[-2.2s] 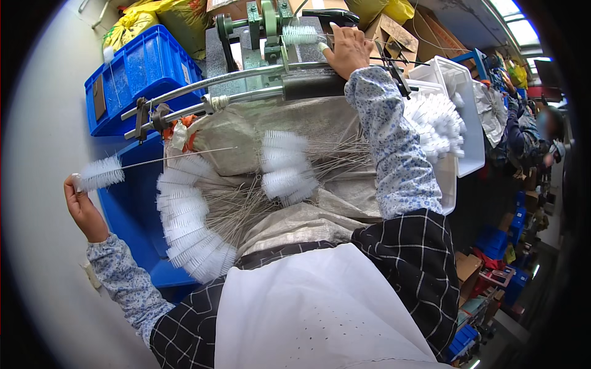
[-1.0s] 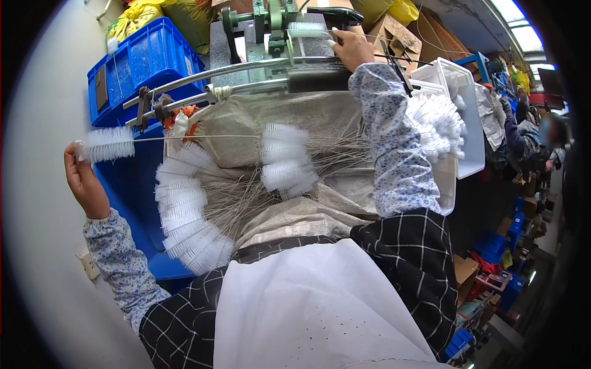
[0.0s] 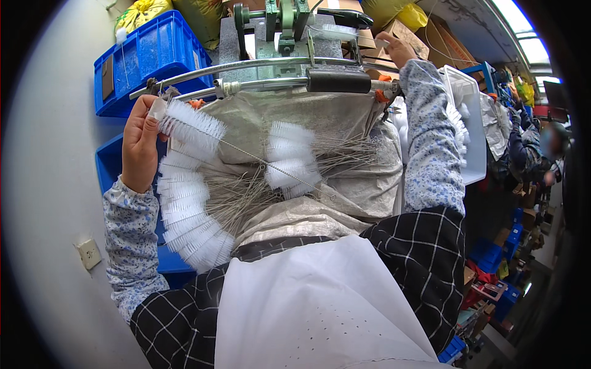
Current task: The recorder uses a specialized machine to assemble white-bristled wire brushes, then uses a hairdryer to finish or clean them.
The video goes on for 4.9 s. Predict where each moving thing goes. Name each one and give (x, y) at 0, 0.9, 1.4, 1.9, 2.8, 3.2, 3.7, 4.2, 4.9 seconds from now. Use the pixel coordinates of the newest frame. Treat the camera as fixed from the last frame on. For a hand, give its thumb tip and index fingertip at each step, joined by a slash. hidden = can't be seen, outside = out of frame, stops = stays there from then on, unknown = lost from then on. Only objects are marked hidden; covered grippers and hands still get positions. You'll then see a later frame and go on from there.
white-bristled wire brush: (344, 34) (290, 135) (290, 135) (290, 135) (290, 135) (290, 135) (290, 135) hidden hidden
white-bristled wire brush: (198, 128) (322, 35) (321, 33) (325, 33) (290, 30) (329, 31) (337, 52) (294, 132) (294, 132)
white-bristled wire brush: hidden hidden (196, 155) (161, 140) (133, 141) (147, 109) (234, 107) (332, 39) (320, 33)
sliding machine carriage with black grip: (339, 82) (339, 82) (339, 82) (336, 79) (294, 78) (336, 80) stops
left hand: (155, 111)/(165, 105) (173, 144)/(172, 134) (178, 147)/(176, 142) (134, 136)/(138, 133) (93, 144)/(100, 132) (101, 113)/(108, 96) (191, 88)/(199, 84) (183, 149)/(183, 139) (168, 153)/(169, 145)
right hand: (384, 44)/(376, 40) (339, 44)/(332, 33) (340, 41)/(327, 30) (348, 50)/(353, 36) (315, 44)/(317, 34) (364, 36)/(362, 27) (380, 67)/(370, 61) (345, 49)/(336, 39) (335, 38)/(322, 27)

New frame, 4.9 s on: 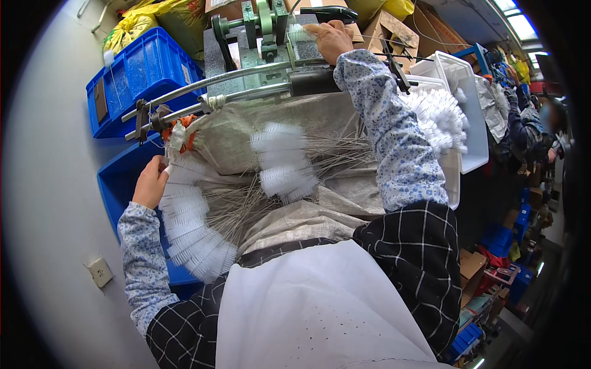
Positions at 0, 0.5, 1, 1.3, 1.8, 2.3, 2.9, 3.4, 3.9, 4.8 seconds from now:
black hairdryer: (332, 13) (332, 13) (332, 13) (332, 13) (332, 13) (332, 13) (332, 13) (332, 13) (336, 12) (477, 93)
white-bristled wire brush: (282, 138) (282, 138) (282, 138) (281, 146) (265, 157) (207, 172) hidden hidden hidden hidden
white-bristled wire brush: (303, 33) (305, 32) (264, 37) (255, 39) (308, 31) (326, 50) (248, 96) (317, 176) (263, 189) (288, 175)
sliding machine carriage with black grip: (316, 83) (317, 81) (269, 89) (261, 92) (324, 81) stops
left hand: (167, 170)/(167, 161) (239, 144)/(239, 136) (248, 151)/(246, 145) (240, 155)/(242, 149) (231, 167)/(228, 168) (161, 172)/(163, 163) (326, 175)/(323, 142) (289, 201)/(291, 195) (252, 221)/(254, 213) (271, 215)/(273, 211)
right hand: (318, 37)/(304, 28) (331, 45)/(334, 30) (290, 47)/(291, 37) (283, 48)/(284, 39) (345, 27)/(346, 19) (371, 61)/(363, 52) (322, 189)/(316, 178) (378, 69)/(378, 68) (320, 42)/(333, 43) (432, 115)/(435, 114)

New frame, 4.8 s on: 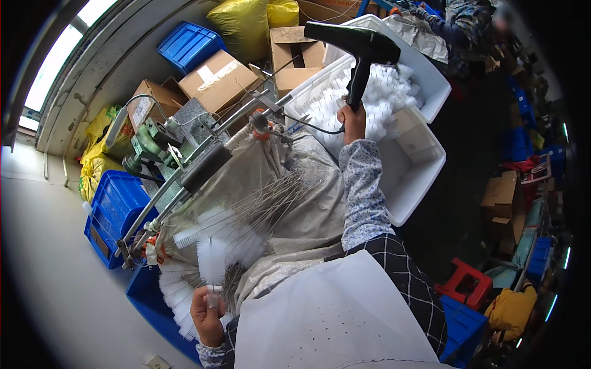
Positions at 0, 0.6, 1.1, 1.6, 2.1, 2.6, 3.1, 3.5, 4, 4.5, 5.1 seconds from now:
black hairdryer: (360, 44) (340, 118) (301, 156) (276, 171) (251, 184) (232, 206) (217, 219) (219, 220) (343, 44) (250, 62) (205, 83)
white-bristled wire brush: (212, 260) (193, 255) (192, 265) (187, 269) (186, 267) (183, 267) (184, 268) (184, 266) (119, 308) (121, 307) (122, 242)
left hand: (211, 295)/(214, 291) (200, 302)/(199, 295) (196, 310)/(189, 305) (196, 311)/(187, 306) (196, 312)/(186, 306) (193, 312)/(185, 307) (193, 312)/(186, 307) (194, 311)/(186, 305) (159, 326)/(155, 313) (146, 315)/(143, 302) (153, 242)/(149, 234)
right hand: (339, 104)/(343, 100) (342, 130)/(350, 112) (317, 132)/(325, 111) (305, 134)/(312, 114) (296, 140)/(302, 120) (293, 147)/(298, 128) (291, 145)/(296, 127) (299, 134)/(303, 119) (337, 61)/(348, 55) (258, 81)/(263, 80) (285, 79)/(284, 75)

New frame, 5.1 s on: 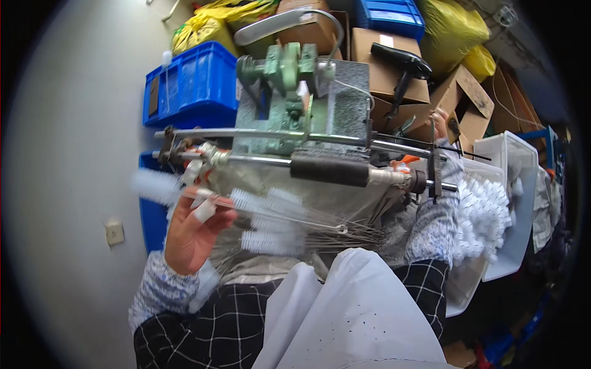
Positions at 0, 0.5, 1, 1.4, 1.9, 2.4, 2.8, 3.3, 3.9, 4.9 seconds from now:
white-bristled wire brush: (161, 187) (166, 240) (207, 252) (213, 259) (218, 253) (323, 119) (321, 103) (320, 102) (321, 90) (260, 100)
white-bristled wire brush: hidden hidden hidden hidden hidden hidden (190, 233) (190, 233) (177, 223) (139, 239)
sliding machine carriage with black grip: (330, 169) (330, 169) (330, 169) (330, 169) (330, 169) (330, 169) (330, 169) (330, 169) (330, 169) (247, 167)
left hand: (201, 214)/(201, 199) (219, 262)/(223, 247) (162, 262)/(166, 246) (167, 263)/(166, 255) (172, 259)/(168, 256) (164, 221)/(162, 210) (168, 228)/(167, 226) (172, 231)/(171, 231) (150, 220)/(152, 218) (112, 241)/(112, 230)
right hand: (425, 113)/(426, 108) (299, 257)/(299, 246) (337, 246)/(313, 248) (346, 241)/(330, 247) (317, 235)/(301, 233) (354, 135)/(349, 124) (350, 114)/(346, 104) (348, 114)/(344, 103) (352, 92)/(340, 85) (288, 112)/(291, 99)

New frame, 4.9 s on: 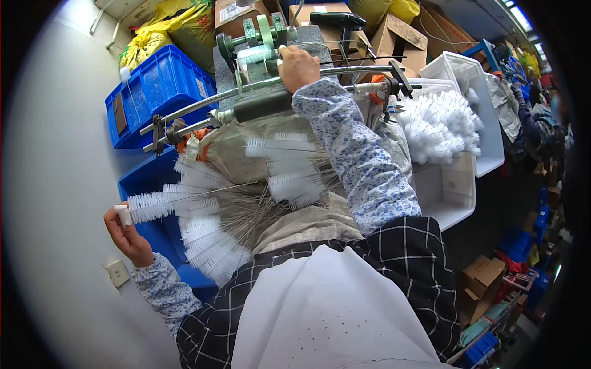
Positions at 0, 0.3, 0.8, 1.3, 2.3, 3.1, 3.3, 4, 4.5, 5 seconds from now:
white-bristled wire brush: (260, 56) (268, 53) (317, 40) (333, 103) (306, 174) hidden hidden hidden hidden hidden
white-bristled wire brush: (155, 206) (152, 203) (139, 189) (206, 163) (329, 119) (257, 187) (202, 189) (216, 202) (287, 188) (330, 95)
sliding machine carriage with black grip: (264, 104) (276, 103) (316, 94) stops
left hand: (122, 220)/(120, 208) (117, 216)/(116, 204) (104, 198)/(108, 182) (158, 169)/(165, 161) (232, 254)/(240, 225) (180, 253)/(161, 247) (166, 251)/(168, 243) (183, 234)/(179, 220) (186, 229)/(180, 216) (193, 211)/(191, 197)
right hand: (285, 63)/(285, 54) (295, 62)/(295, 50) (358, 40)/(353, 30) (384, 100)/(369, 91) (347, 135)/(361, 101) (248, 221)/(229, 194) (226, 211)/(212, 193) (242, 220)/(229, 212) (247, 225)/(236, 194) (339, 131)/(331, 99)

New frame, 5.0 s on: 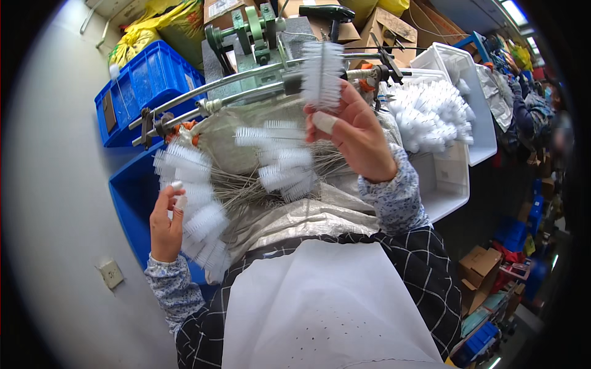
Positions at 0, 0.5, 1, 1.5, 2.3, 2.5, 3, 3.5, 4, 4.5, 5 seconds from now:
white-bristled wire brush: (321, 78) (301, 42) (296, 39) (292, 37) (275, 39) (252, 44) (287, 37) (334, 23) hidden hidden hidden
white-bristled wire brush: (207, 224) (207, 224) (211, 230) (213, 236) (136, 275) (152, 255) (180, 223) (294, 204) (316, 72) (296, 39) (291, 36)
sliding machine carriage with black grip: (295, 83) (295, 83) (295, 83) (295, 83) (281, 82) (254, 88) (295, 81) (300, 78) stops
left hand: (183, 203)/(180, 189) (186, 223)/(181, 216) (202, 252)/(190, 249) (198, 258)/(197, 256) (107, 291)/(110, 285) (113, 269)/(121, 265) (131, 242)/(140, 233) (254, 205)/(262, 211) (294, 138)/(285, 125) (306, 197)/(303, 168) (192, 231)/(180, 222)
right hand: (331, 110)/(322, 81) (319, 46)/(310, 35) (314, 44)/(305, 34) (315, 39)/(297, 30) (301, 48)/(301, 36) (279, 52)/(280, 41) (310, 47)/(311, 36) (371, 36)/(366, 31) (323, 81)/(314, 70) (309, 43)/(297, 33) (309, 38)/(291, 29)

